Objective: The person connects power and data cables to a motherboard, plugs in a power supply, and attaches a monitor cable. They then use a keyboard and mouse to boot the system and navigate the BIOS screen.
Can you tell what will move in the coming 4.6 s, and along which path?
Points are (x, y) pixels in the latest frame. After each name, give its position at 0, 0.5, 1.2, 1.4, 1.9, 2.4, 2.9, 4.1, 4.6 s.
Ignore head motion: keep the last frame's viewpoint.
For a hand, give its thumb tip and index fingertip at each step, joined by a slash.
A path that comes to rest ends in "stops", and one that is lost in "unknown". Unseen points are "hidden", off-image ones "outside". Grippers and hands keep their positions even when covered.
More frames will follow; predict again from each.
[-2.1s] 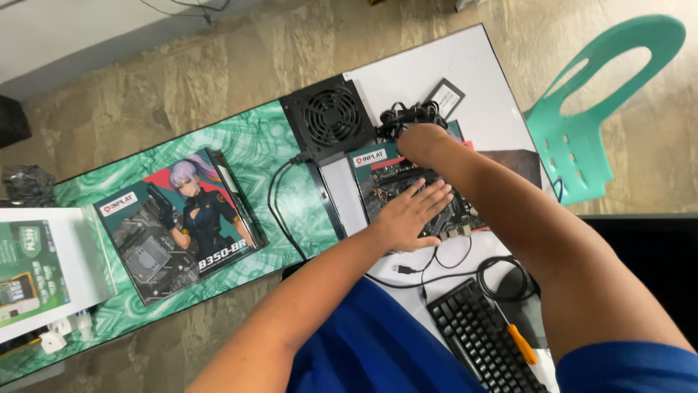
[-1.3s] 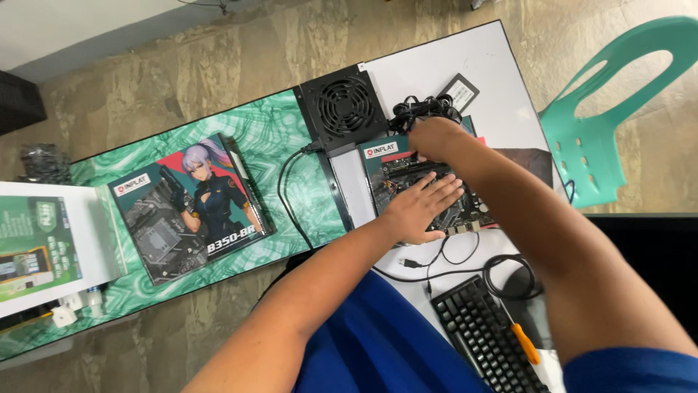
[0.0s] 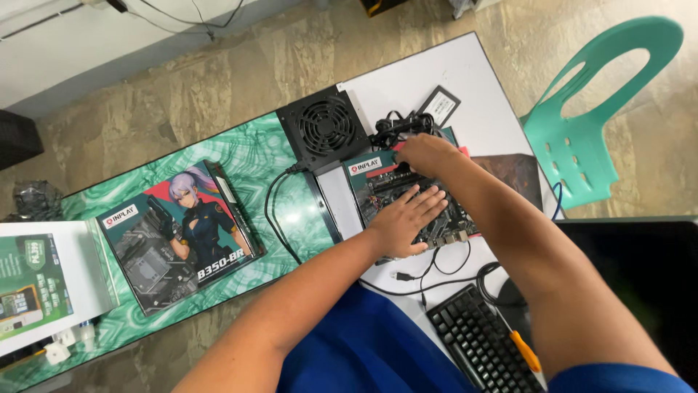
black motherboard with cooler fan: (423, 205) (423, 205) (423, 205) (423, 205) (423, 205) (423, 205) (423, 205) (407, 185) (407, 186)
black power supply cable bundle: (401, 127) (386, 121) (376, 111) (391, 105) (390, 107) (386, 120) (389, 133) (382, 116) (382, 126)
left hand: (426, 248)/(443, 200) (428, 246)/(441, 202) (361, 124)/(370, 103) (383, 117)/(386, 108) (375, 105)/(378, 113) (371, 163)/(368, 165) (367, 191)/(364, 193) (351, 178)/(350, 177) (340, 204)/(342, 203)
right hand: (416, 169)/(400, 164) (393, 145)/(382, 140) (390, 103)/(386, 97) (398, 84)/(393, 78) (369, 131)/(371, 119) (381, 185)/(384, 182) (401, 238)/(406, 237) (365, 188)/(414, 175) (365, 186)/(415, 175)

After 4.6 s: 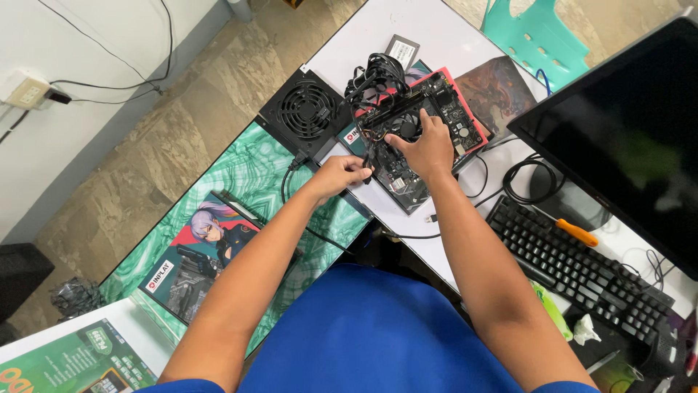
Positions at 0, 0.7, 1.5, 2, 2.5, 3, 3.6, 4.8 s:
left hand: (369, 171)/(370, 170) (363, 180)/(358, 176) (375, 158)/(370, 165) (386, 164)/(376, 171) (383, 166)/(373, 172) (378, 169)/(369, 168) (386, 172)/(376, 171) (387, 173)/(377, 173)
right hand: (386, 141)/(426, 111) (404, 98)/(394, 65) (414, 173)/(406, 164) (384, 181)/(388, 168) (385, 180)/(386, 170) (422, 189)/(420, 183) (420, 203)/(415, 196) (424, 206)/(421, 199)

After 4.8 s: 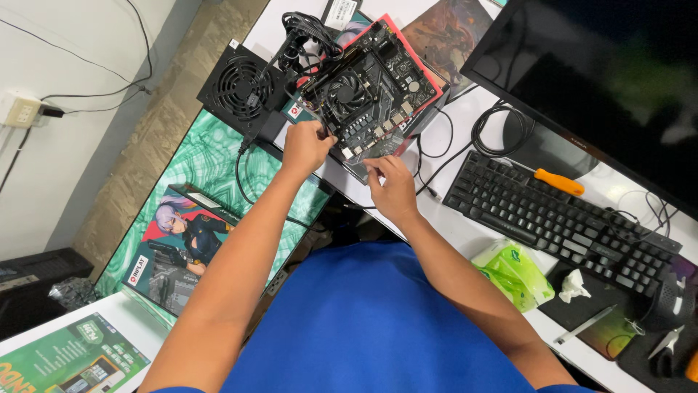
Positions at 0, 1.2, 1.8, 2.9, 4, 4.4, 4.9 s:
black power supply cable bundle: (305, 42) (317, 39) (320, 38) (322, 31) stops
black SSD with white label: (341, 11) (341, 11) (341, 11) outside outside outside outside
left hand: (334, 139)/(324, 140) (348, 135)/(336, 133) (352, 133)/(344, 130) (349, 126)/(347, 127) (356, 131)/(345, 133) stops
right hand: (370, 169)/(366, 162) (391, 149)/(388, 144) (394, 115)/(392, 111) (310, 14)/outside outside outside outside

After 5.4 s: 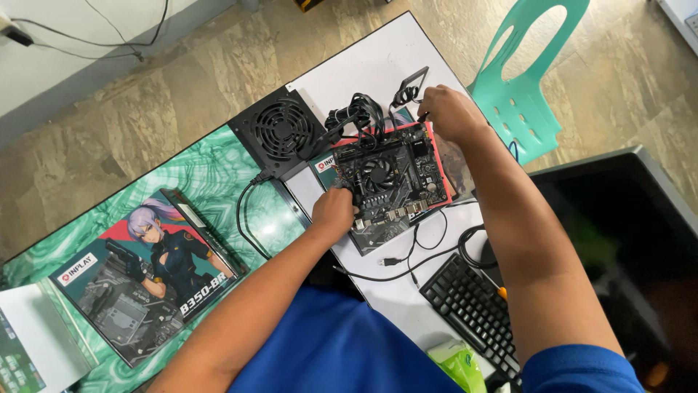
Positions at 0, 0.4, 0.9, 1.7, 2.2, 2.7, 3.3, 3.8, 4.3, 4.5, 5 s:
black motherboard with cooler fan: (390, 176) (390, 176) (390, 176) (390, 176) (390, 176) (390, 176) (390, 176) (386, 186) stops
short black SATA data cable: (418, 108) (407, 103) (406, 103) (403, 107) (404, 110) (405, 130) stops
thick black monitor cable: (371, 278) (371, 278) (371, 278) (371, 278) (371, 278) (371, 278) (371, 278) (372, 286) (371, 286) (368, 283) (390, 307)
thin black USB cables: (390, 262) (390, 262) (390, 262) (390, 262) (390, 262) (390, 262) (390, 262) (397, 295) (404, 301) (382, 313) (382, 313)
left hand: (356, 209)/(346, 208) (342, 204)/(331, 198) (389, 115)/(390, 109) (372, 144)/(375, 141) (364, 192)/(368, 184) (379, 201)/(378, 162) (378, 204)/(367, 164) (375, 203)/(365, 162) (363, 245)/(367, 231) (345, 295)/(354, 281) (373, 324)/(369, 309)
right hand: (430, 118)/(422, 117) (423, 118)/(424, 115) (419, 119)/(422, 117) (428, 122)/(422, 126) (429, 122)/(417, 122) (455, 198)/(450, 196) (437, 254)/(435, 242) (408, 298)/(407, 292) (414, 302)/(416, 289) (407, 290)/(407, 270) (422, 306)/(421, 305)

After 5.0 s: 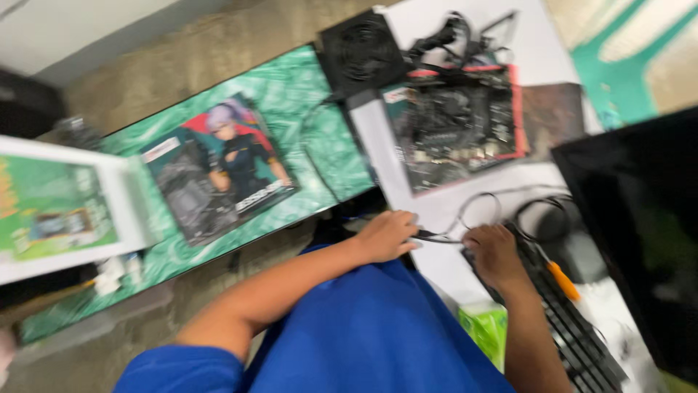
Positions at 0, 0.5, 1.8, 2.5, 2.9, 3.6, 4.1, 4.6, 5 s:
thick black monitor cable: (434, 239) (457, 209) (465, 175) (475, 170) (446, 188) (444, 181) stops
left hand: (414, 249)/(412, 234) (443, 211)/(438, 210) (449, 130)/(450, 76) (454, 126)/(451, 69) (447, 126)/(443, 75) stops
right hand: (468, 243)/(467, 243) (505, 240)/(529, 231) (435, 178)/(452, 169) (470, 183)/(467, 174) (443, 194)/(437, 187) (437, 187)/(437, 180) (438, 177)/(433, 182) (437, 178)/(439, 181) (435, 176)/(439, 180)

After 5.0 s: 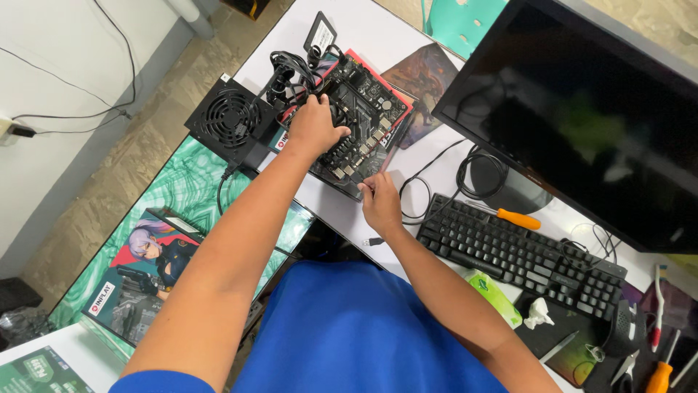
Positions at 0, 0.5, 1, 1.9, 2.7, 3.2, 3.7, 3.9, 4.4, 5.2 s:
thick black monitor cable: (362, 187) (359, 185) (375, 197) stops
thin black USB cables: (375, 241) (375, 241) (375, 241) (377, 236) (414, 166) (389, 170) (388, 166) (380, 163) stops
left hand: (349, 134)/(320, 94) (349, 132)/(320, 95) (347, 132)/(317, 94) (373, 234)/(375, 229) (387, 227)/(381, 211) (340, 170)/(342, 168) (340, 126)/(336, 111) (347, 127)/(328, 93) (346, 131)/(321, 103) (347, 132)/(322, 108)
right hand: (361, 185)/(367, 185) (361, 183)/(366, 184) (358, 182)/(364, 179) (377, 249)/(376, 230) (428, 177)/(423, 174) (393, 182)/(388, 172) (391, 175)/(389, 167) (384, 171)/(384, 162) (379, 170)/(382, 159) (377, 169)/(380, 159)

